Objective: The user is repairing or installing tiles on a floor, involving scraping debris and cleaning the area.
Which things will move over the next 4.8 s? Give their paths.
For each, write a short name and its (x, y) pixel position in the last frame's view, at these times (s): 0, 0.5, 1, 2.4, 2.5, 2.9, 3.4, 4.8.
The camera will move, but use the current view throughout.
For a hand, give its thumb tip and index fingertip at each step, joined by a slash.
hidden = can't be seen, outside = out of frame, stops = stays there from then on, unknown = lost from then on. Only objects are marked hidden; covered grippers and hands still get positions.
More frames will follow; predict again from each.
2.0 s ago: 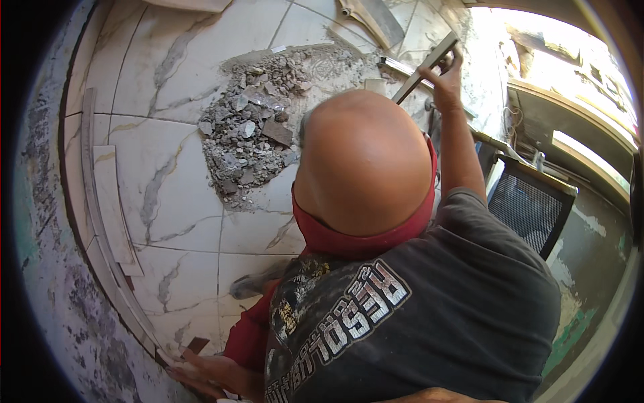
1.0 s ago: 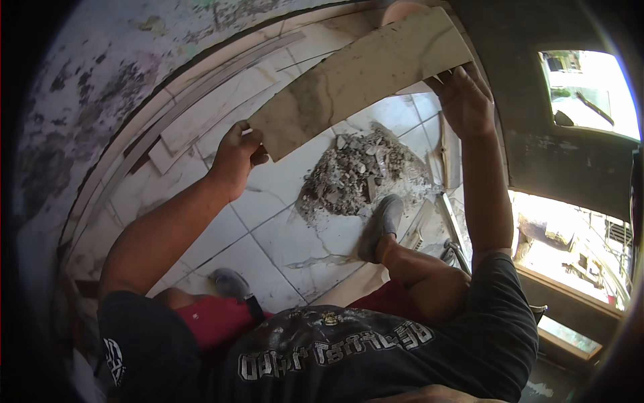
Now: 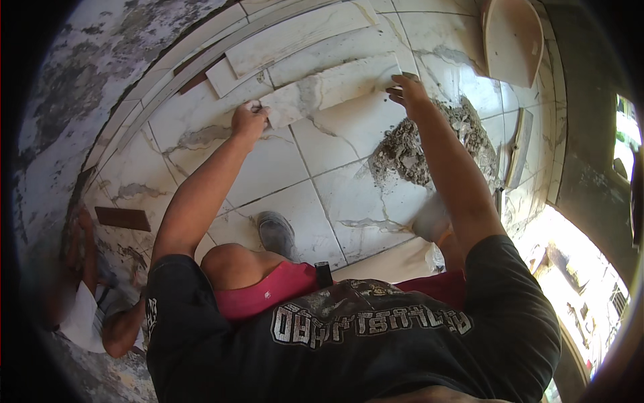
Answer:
wide marble tile strip: (332, 89) (314, 84) stops
narrow tile offcut with brush: (474, 216) (474, 216) (474, 216) (483, 271) (484, 286) (451, 287) (425, 284) (425, 284)
long metal bar: (498, 217) (498, 217) (498, 217) (498, 217) (498, 217) (498, 217) (503, 229) (522, 194)
left hand: (269, 110)/(266, 109) (239, 105)/(235, 103) (246, 105)/(245, 99) (345, 105)/(329, 87) (347, 111)/(332, 93) (362, 114)/(347, 98) (402, 93)/(390, 80) (443, 106)/(428, 95)
right hand: (393, 76)/(395, 74) (370, 79)/(377, 79) (548, 229)/(554, 224) (474, 267)/(471, 266) (471, 287)/(471, 280) (434, 291)/(430, 298) (493, 199)/(502, 202) (526, 200)/(527, 195)

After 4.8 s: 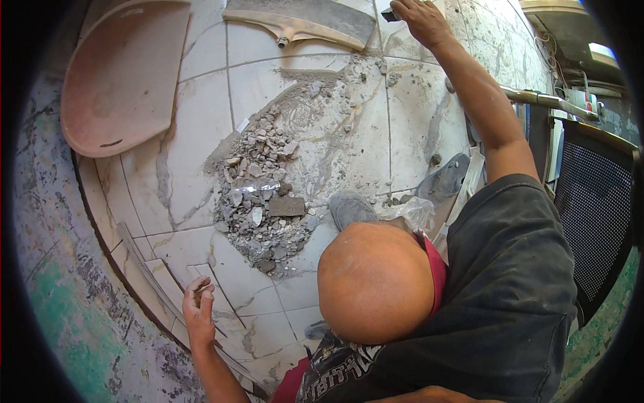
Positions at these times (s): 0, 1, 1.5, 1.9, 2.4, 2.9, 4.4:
long metal bar: (394, 13) outside stops
floor squeegee head: (299, 22) (299, 22) (284, 6) (326, 18) (375, 38) (259, 164) (319, 313)
left hand: (207, 292)/(204, 280) (217, 310)/(211, 299) (215, 306)/(210, 297) (210, 297)/(205, 285) (214, 328)/(209, 316) (247, 380)/(242, 368) (237, 386)/(229, 370)
right hand: (404, 17)/(396, 10) outside (313, 22)/(309, 8) outside (389, 64)/(392, 48) (307, 168)/(300, 155) (335, 293)/(323, 290)

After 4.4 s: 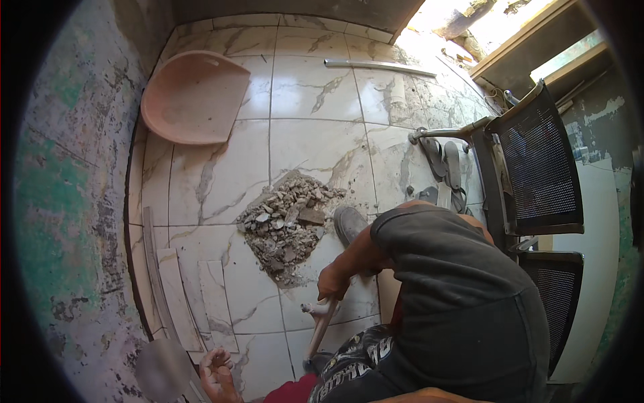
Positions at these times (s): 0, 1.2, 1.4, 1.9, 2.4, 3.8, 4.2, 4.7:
floor squeegee head: (322, 324) (361, 159) (402, 153) (366, 173) (364, 171) (309, 137) (287, 150) (313, 108)
left hand: (220, 368)/(215, 353) (211, 367)/(206, 341) (217, 361)/(212, 340) (197, 376)/(192, 367) (202, 376)/(197, 365) (199, 307)/(199, 301) (183, 230)/(183, 231) (184, 267)/(185, 266)
right hand: (339, 299)/(326, 299) (353, 176)/(355, 159) (402, 173)/(405, 167) (362, 193)/(372, 183) (356, 188)/(366, 181) (329, 156)/(328, 146) (313, 163)/(311, 153) (308, 123)/(304, 106)

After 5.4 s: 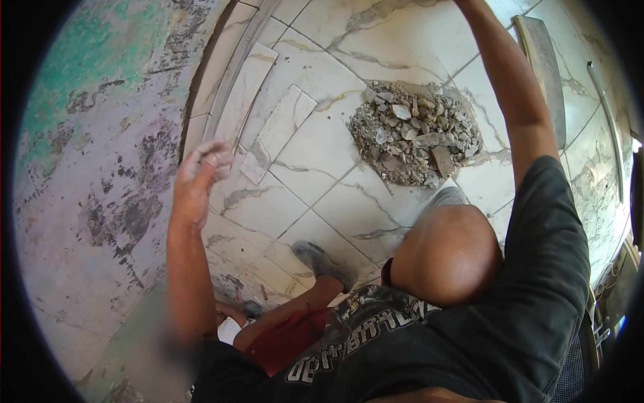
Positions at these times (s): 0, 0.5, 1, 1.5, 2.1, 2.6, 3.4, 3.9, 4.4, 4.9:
floor squeegee head: (541, 81) (541, 81) (541, 81) (541, 81) (544, 88) (468, 87) (455, 87) (402, 99) (419, 92) (385, 108)
pink plastic scoop: (360, 37) (281, 142) (287, 221) (298, 206) (322, 176) (325, 171) (317, 177) (328, 170) (330, 168) (320, 176)
left hand: (212, 152)/(220, 139) (77, 177)/(135, 124) (215, 255)/(210, 235) (240, 250)/(222, 228) (255, 223)/(236, 199) (259, 206)/(253, 185) (268, 200)/(265, 181) (285, 188)/(280, 167) (281, 198)/(278, 174) (279, 207)/(271, 178)
right hand: outside (394, 190)/(382, 181) (370, 247)/(358, 246) (511, 109)/(536, 100) (543, 111)/(554, 99) (486, 137)/(492, 117) (481, 130)/(484, 110) (422, 149)/(425, 124) (431, 143)/(440, 128) (411, 157)/(416, 141)

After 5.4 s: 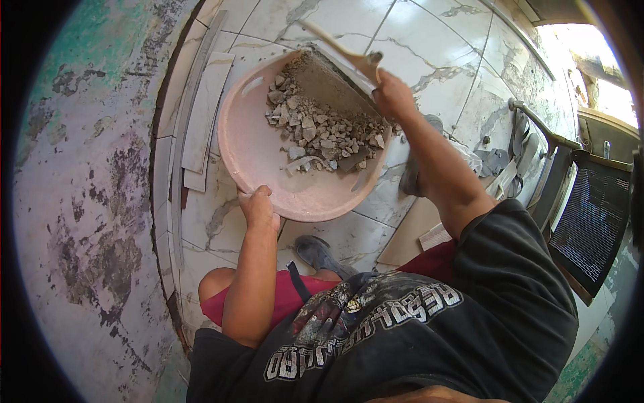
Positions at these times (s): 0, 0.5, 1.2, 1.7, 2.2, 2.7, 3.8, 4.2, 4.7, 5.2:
floor squeegee head: (344, 66) (328, 92) (316, 99) (355, 76) (317, 110) (305, 123) (324, 107) (299, 144) (314, 120) (309, 129)
pink plastic scoop: (302, 138) (299, 143) (291, 158) (292, 164) (287, 170) (283, 178) (283, 190) (276, 197) (277, 203) (275, 210)
left hand: (269, 190)/(253, 168) (273, 194)/(254, 172) (270, 209)/(251, 188) (265, 220)/(248, 198) (265, 224)/(246, 203) (263, 233)/(244, 213) (261, 252)/(240, 233) (260, 255)/(239, 238) (258, 264)/(238, 246) (254, 271)/(236, 252)
right hand: (379, 90)/(377, 77) (363, 131)/(361, 119) (359, 126)/(359, 116) (387, 97)/(386, 87) (362, 135)/(360, 123) (347, 157)/(343, 147) (362, 129)/(361, 119) (335, 174)/(331, 163) (349, 147)/(350, 135) (345, 154)/(346, 143)

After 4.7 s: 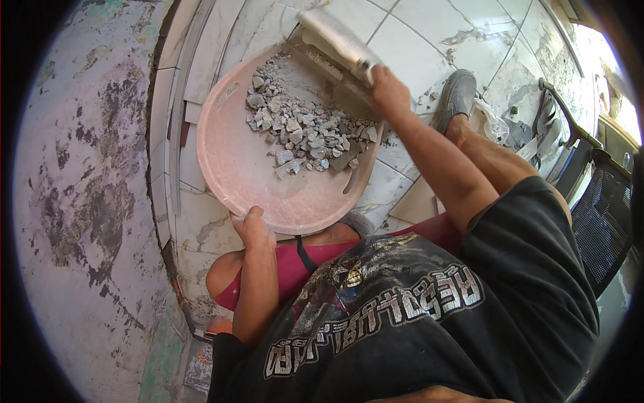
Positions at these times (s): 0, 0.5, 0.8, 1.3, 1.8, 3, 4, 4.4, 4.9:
floor squeegee head: (339, 52) (333, 59) (305, 81) (335, 58) (296, 103) (480, 25) (546, 80) (506, 54) (481, 23)
pink plastic scoop: (288, 141) (285, 149) (279, 154) (284, 151) (276, 162) (281, 141) outside outside outside
left hand: (262, 210)/(240, 189) (257, 217)/(237, 196) (258, 217)/(237, 198) (256, 219)/(240, 201) (255, 228)/(236, 208) (221, 217)/(223, 194) (313, 46)/(315, 38) outside outside
right hand: (374, 88)/(376, 75) (370, 94)/(371, 83) (347, 120)/(345, 108) (373, 87)/(372, 78) (344, 135)/(341, 123) (509, 19)/(522, 1) (536, 86)/(543, 87) (503, 59)/(511, 60) (484, 60)/(490, 52)

